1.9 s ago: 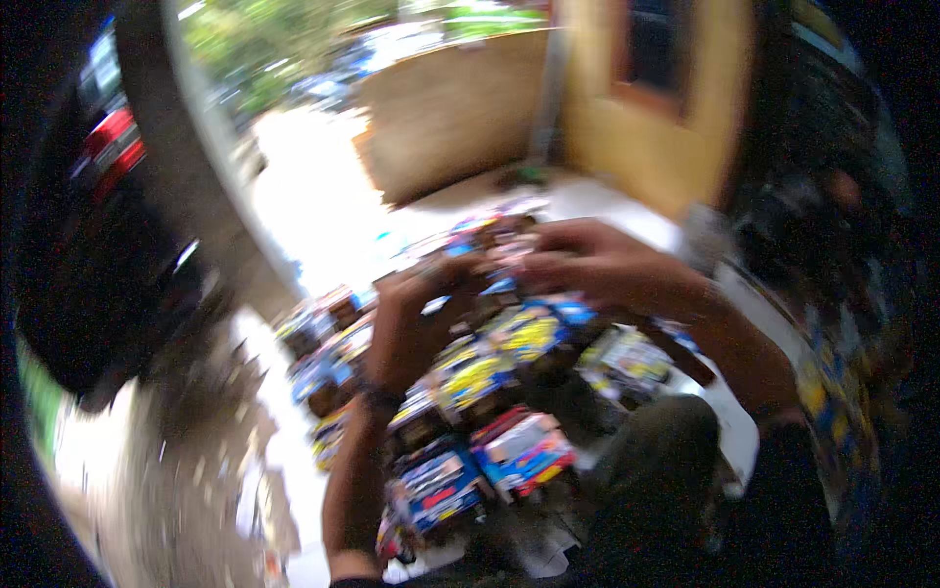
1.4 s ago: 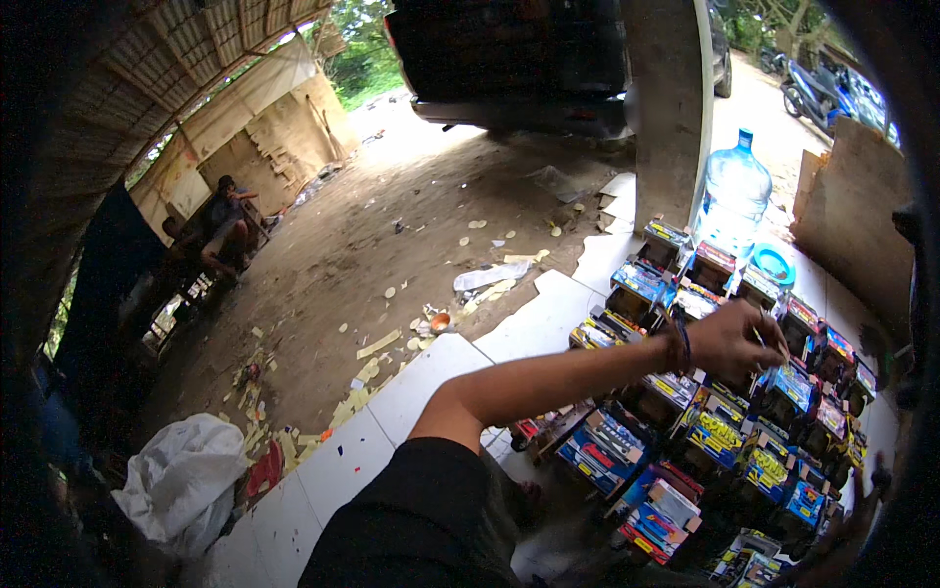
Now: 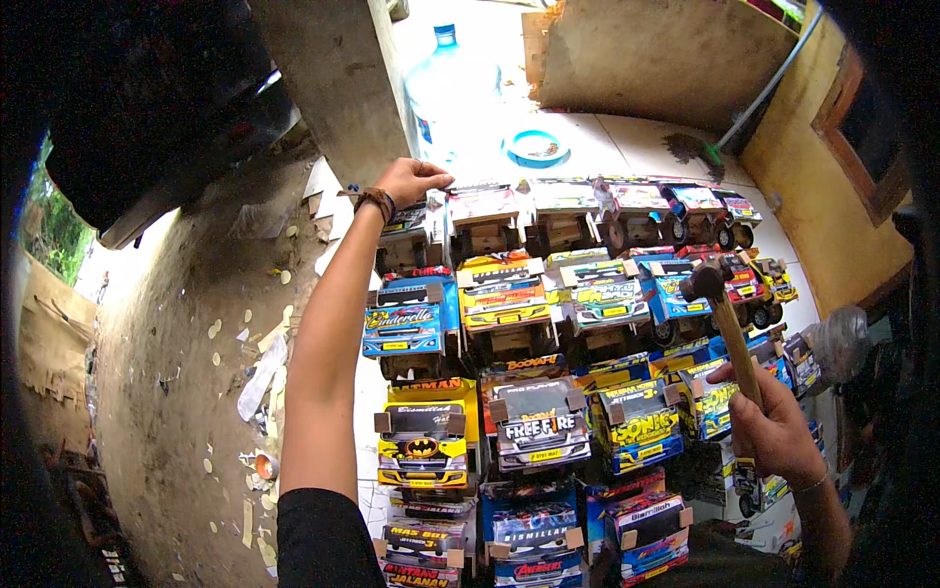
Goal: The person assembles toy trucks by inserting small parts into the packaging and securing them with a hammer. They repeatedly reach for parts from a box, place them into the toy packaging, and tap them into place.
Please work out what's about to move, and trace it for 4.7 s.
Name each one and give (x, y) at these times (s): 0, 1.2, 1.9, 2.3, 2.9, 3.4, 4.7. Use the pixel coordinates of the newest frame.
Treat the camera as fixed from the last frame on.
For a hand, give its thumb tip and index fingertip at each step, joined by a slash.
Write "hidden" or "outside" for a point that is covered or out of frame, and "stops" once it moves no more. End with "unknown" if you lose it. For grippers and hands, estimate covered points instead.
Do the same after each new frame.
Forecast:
wooden-handled hammer: (739, 360) (528, 193) (526, 184) (530, 202) (530, 204) (844, 218) outside
left hand: (450, 180)/(445, 182) (454, 181)/(447, 181) (454, 181)/(446, 180) (456, 181)/(448, 181) (455, 177)/(446, 179) (445, 170)/(434, 177) (608, 429)/(625, 400)
right hand: (733, 401)/(718, 380) (538, 212)/(516, 173) (539, 214)/(514, 172) (547, 219)/(519, 174) (543, 214)/(516, 172) (830, 227)/(817, 174) (675, 561)/(681, 559)

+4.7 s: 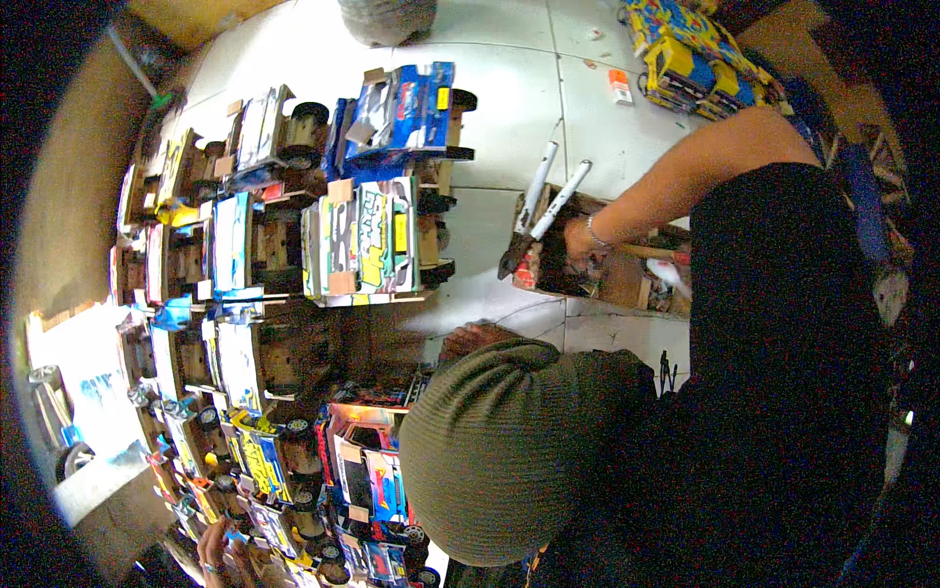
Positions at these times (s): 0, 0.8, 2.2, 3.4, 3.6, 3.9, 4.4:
wooden-handled hammer: (634, 250) hidden (203, 265) (107, 336) (114, 367) (120, 388) (123, 388)
small toy mirror piece: hidden (594, 274) (155, 479) (131, 374) (132, 372) (134, 375) (134, 383)
left hand: (236, 545)/(219, 527) (260, 546)/(248, 525) (154, 488)/(152, 477) (129, 383)/(132, 374) stops

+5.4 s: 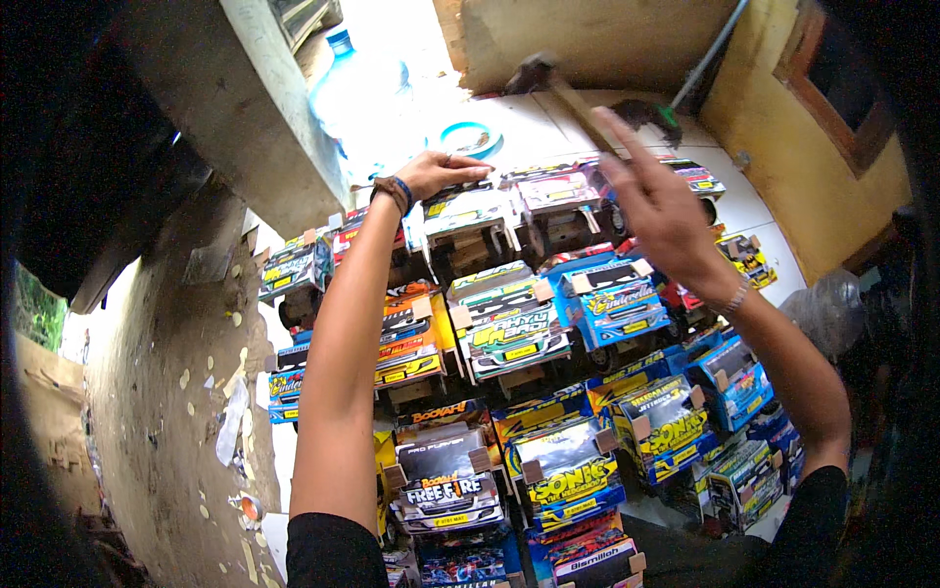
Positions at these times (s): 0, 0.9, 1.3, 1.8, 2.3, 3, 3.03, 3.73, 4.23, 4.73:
wooden-handled hammer: (605, 143) outside outside outside outside hidden hidden (836, 457) (822, 447) (693, 288)
small toy mirror piece: hidden hidden hidden hidden outside (617, 522) (583, 480) (420, 190) (423, 194) (429, 195)
left hand: (481, 175)/(482, 173) (389, 203)/(405, 181) unknown
right hand: (622, 172)/(611, 123) outside outside outside outside unknown

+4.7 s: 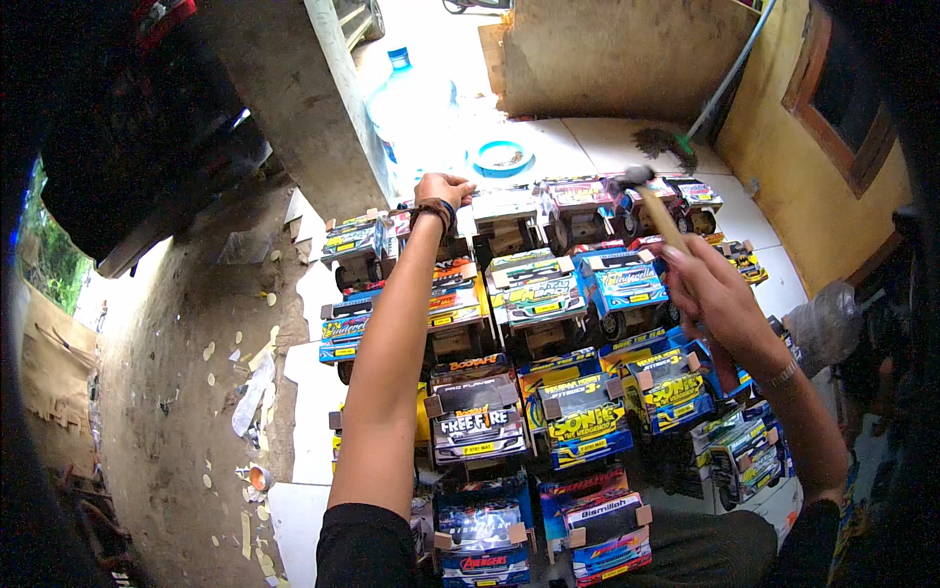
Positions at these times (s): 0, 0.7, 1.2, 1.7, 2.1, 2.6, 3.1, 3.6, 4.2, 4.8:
wooden-handled hammer: (679, 253) (541, 198) (534, 195) (531, 200) (532, 197) (538, 194) (538, 197) (821, 253) (770, 516) (729, 581)
left hand: (473, 184)/(468, 185) (475, 184)/(472, 185) (476, 185)/(471, 186) (475, 183)/(470, 186) (475, 184)/(471, 187) (475, 183)/(471, 186) (476, 182)/(473, 185) (461, 174)/(456, 170) (335, 266)/(369, 225) (411, 395)/(428, 351)
right hand: (676, 257)/(659, 256) (550, 213)/(523, 178) (551, 219)/(521, 179) (546, 221)/(516, 181) (543, 220)/(517, 178) (545, 212)/(526, 169) (539, 209)/(521, 177) (805, 259)/(797, 224) (767, 582)/outside (680, 562)/(687, 555)

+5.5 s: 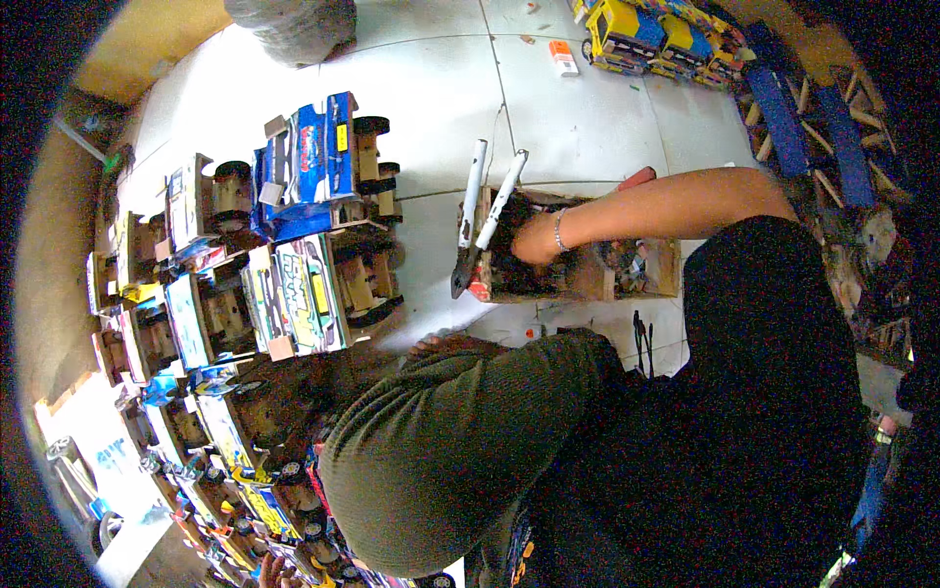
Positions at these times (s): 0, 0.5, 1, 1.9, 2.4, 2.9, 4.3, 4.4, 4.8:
wooden-handled hammer: (609, 196) (597, 213) (583, 232) (644, 254) hidden outside outside outside outside
small toy mirror piece: hidden hidden hidden (436, 280) hidden outside outside outside outside
left hand: (285, 580)/(272, 558) (283, 570)/(266, 547) (284, 575)/(268, 550) outside/(244, 567) unknown
right hand: (538, 264)/(536, 257) (522, 270)/(527, 255) (501, 267)/(510, 261) (450, 276)/(463, 276) unknown

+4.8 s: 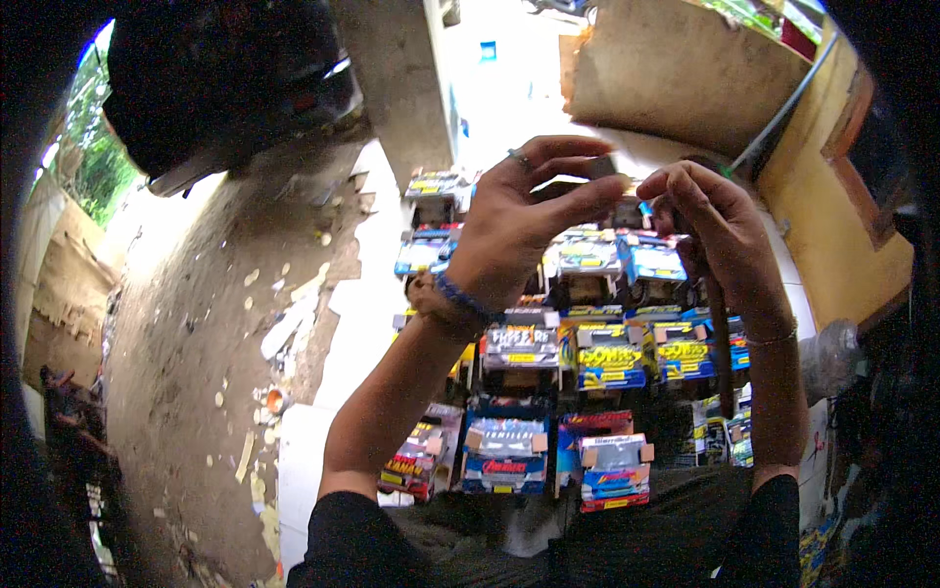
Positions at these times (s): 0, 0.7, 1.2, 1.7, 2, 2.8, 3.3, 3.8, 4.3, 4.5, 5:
wooden-handled hammer: (717, 309) (809, 412) (780, 377) (769, 350) (756, 306) (691, 200) (677, 202) (673, 202) (674, 193) (677, 188) (680, 187)
small toy mirror piece: (607, 168) (524, 184) (604, 183) (626, 175) (622, 175) (631, 177) (632, 178) (626, 178) (630, 177) stops
left hand: (612, 191)/(602, 156) (501, 178)/(504, 167) (601, 173)/(599, 170) (625, 175)/(620, 173) (624, 171)/(618, 171) (632, 172)/(627, 173) stops
right hand: (671, 175)/(646, 199) (848, 353)/(840, 323) (765, 414)/(744, 392) (758, 379)/(749, 366) (749, 338)/(739, 321) (697, 210)/(694, 194) (681, 209)/(677, 188) (680, 214)/(673, 192) (680, 207)/(675, 184) (683, 205)/(679, 181) (687, 202)/(680, 180)

